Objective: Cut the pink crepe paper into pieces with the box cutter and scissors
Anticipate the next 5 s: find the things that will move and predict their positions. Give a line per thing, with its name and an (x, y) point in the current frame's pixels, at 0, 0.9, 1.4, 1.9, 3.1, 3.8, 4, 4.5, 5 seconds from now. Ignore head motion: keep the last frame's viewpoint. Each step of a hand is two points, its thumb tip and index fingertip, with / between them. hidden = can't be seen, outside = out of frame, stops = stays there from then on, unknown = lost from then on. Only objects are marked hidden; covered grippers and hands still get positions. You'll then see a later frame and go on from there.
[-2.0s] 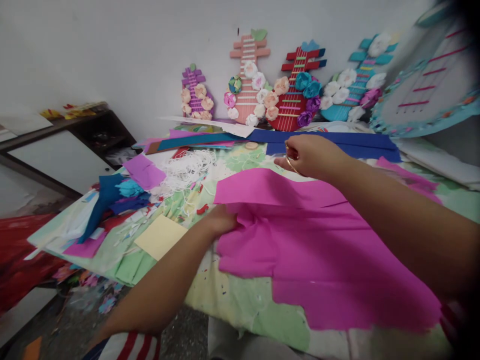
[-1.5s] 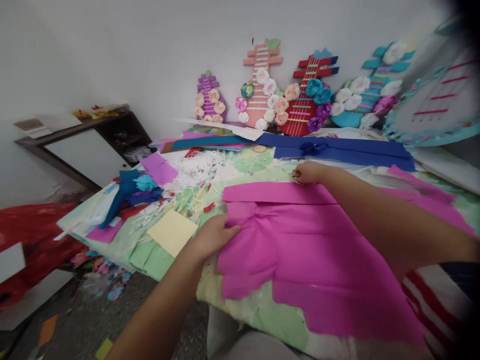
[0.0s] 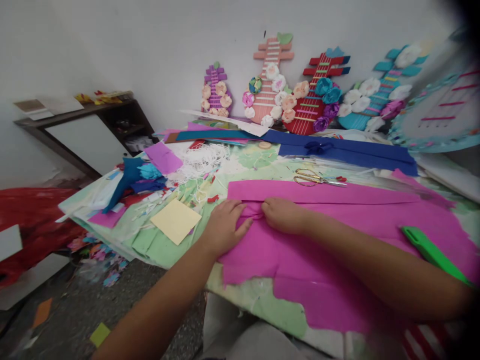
large pink crepe paper sheet: (330, 262) (326, 260) (327, 262) (327, 261) (322, 258) (330, 257) (328, 252) (329, 247) (324, 240)
left hand: (251, 220)/(248, 206) (260, 219)/(258, 216) (255, 213)/(255, 215) (255, 213)/(256, 213) (240, 200)/(236, 197) (267, 251)/(261, 231) (265, 253)/(267, 244) (253, 265)/(263, 257) (262, 255)/(269, 251)
right hand: (267, 214)/(265, 215) (270, 217)/(269, 217) (265, 216)/(264, 217) (263, 216)/(263, 216) (269, 216)/(268, 218) (280, 199)/(277, 195) (284, 189)/(284, 181) (288, 180)/(289, 182) (295, 178)/(296, 179)

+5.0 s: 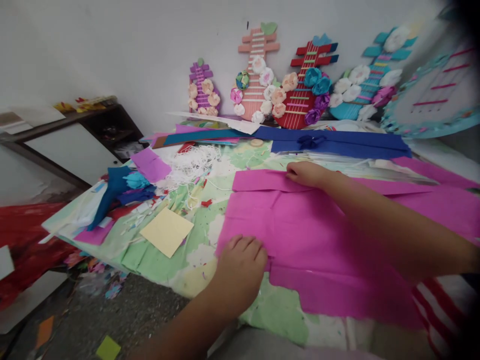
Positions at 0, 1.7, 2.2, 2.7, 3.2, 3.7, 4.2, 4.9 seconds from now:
large pink crepe paper sheet: (323, 240) (375, 264) (356, 254) (388, 259) (352, 250) (358, 252) (383, 246) (398, 235)
white backing board: (268, 266) (268, 266) (275, 252) (289, 251) (283, 245) (286, 245) (261, 192) (250, 212)
left hand: (258, 262)/(266, 256) (251, 221)/(246, 202) (254, 216)/(242, 200) (254, 208)/(246, 195) (251, 205)/(244, 192) (252, 223)/(246, 201) (258, 229)/(252, 208) (250, 218)/(243, 228)
right hand: (289, 176)/(290, 177) outside (394, 208)/(413, 211) unknown

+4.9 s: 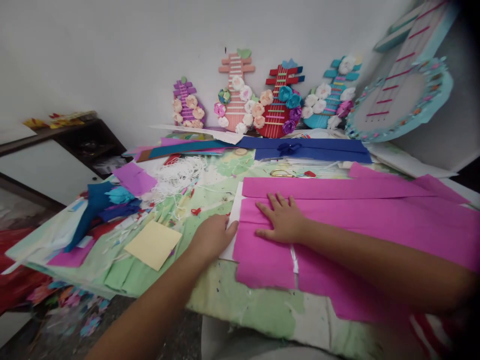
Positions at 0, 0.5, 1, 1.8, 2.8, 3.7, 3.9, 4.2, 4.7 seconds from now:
large pink crepe paper sheet: (349, 220) (353, 230) (339, 244) stops
white backing board: (234, 215) (233, 229) (290, 260) stops
left hand: (235, 221)/(230, 233) (244, 237)/(234, 225) (273, 274)/(272, 236) (265, 279)/(262, 239) (260, 279)/(253, 242) (262, 293)/(262, 247) (263, 295)/(263, 248) (284, 282)/(289, 251) (356, 311)/(354, 287)
right hand: (257, 233)/(256, 202) (255, 241)/(252, 205) (279, 220)/(276, 196) (251, 228)/(251, 201) (245, 227)/(244, 200) (255, 199)/(257, 181) (330, 176)/(336, 166) outside outside

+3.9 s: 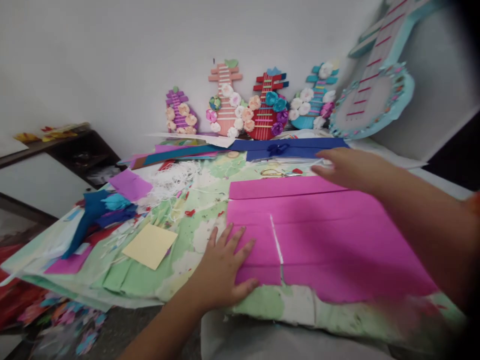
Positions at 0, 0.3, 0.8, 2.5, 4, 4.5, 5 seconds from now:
large pink crepe paper sheet: (326, 235) (326, 235) (326, 235) (300, 226) (318, 242) stops
green box cutter: hidden hidden hidden (464, 205) (352, 230) (323, 192) (281, 184)
left hand: (256, 283)/(255, 240) (274, 268)/(278, 240) (337, 287)/(336, 268) (432, 271)/(413, 246) (318, 264)/(349, 224) (308, 200)/(310, 192) (284, 221)/(270, 192)
right hand: (312, 170)/(318, 161) outside outside (464, 220)/(471, 231) (269, 224)/(275, 215) unknown

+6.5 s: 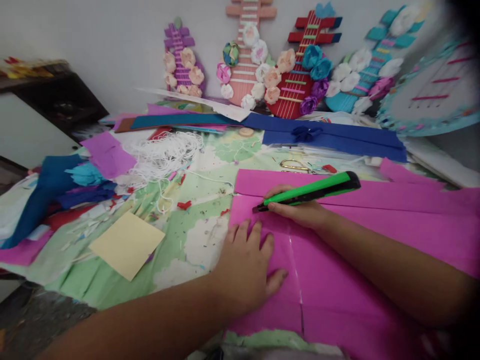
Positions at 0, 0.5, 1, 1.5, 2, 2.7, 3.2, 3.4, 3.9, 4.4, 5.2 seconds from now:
green box cutter: (307, 191) (306, 196) (308, 195) (310, 196) (307, 200) (309, 197) (307, 200) (309, 198) (303, 185) (291, 183) (298, 191)
left hand: (285, 269)/(271, 236) (284, 267)/(270, 234) (279, 264)/(264, 233) (277, 264)/(263, 234) (277, 264)/(263, 235) (277, 266)/(265, 235) (278, 266)/(265, 235) (278, 265)/(265, 235) (275, 263)/(258, 229) (274, 264)/(258, 230) (274, 269)/(259, 237)
right hand: (269, 206)/(264, 198) (267, 211)/(262, 206) (270, 211)/(265, 204) (269, 212)/(263, 205) (266, 216)/(259, 209) (267, 214)/(258, 204) (262, 215)/(256, 210) (263, 214)/(257, 207) (268, 203)/(262, 197) (256, 196)/(253, 190) (256, 210)/(249, 203)

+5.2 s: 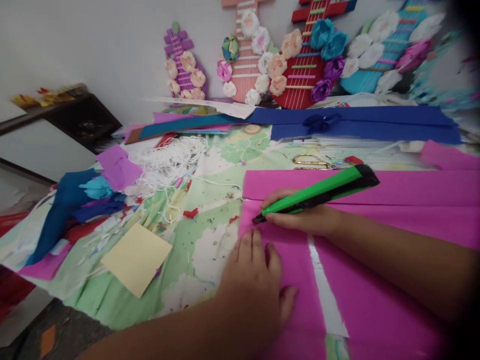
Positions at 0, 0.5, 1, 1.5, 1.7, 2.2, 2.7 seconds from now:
green box cutter: (318, 193) (322, 192) (325, 198) (331, 201) (330, 200) (337, 202) (335, 200)
right hand: (268, 217)/(259, 209) (268, 217)/(261, 212) (268, 221)/(262, 214) (274, 221)/(264, 217) (275, 223)/(265, 219) (276, 221)/(270, 217) (276, 220)/(270, 216)

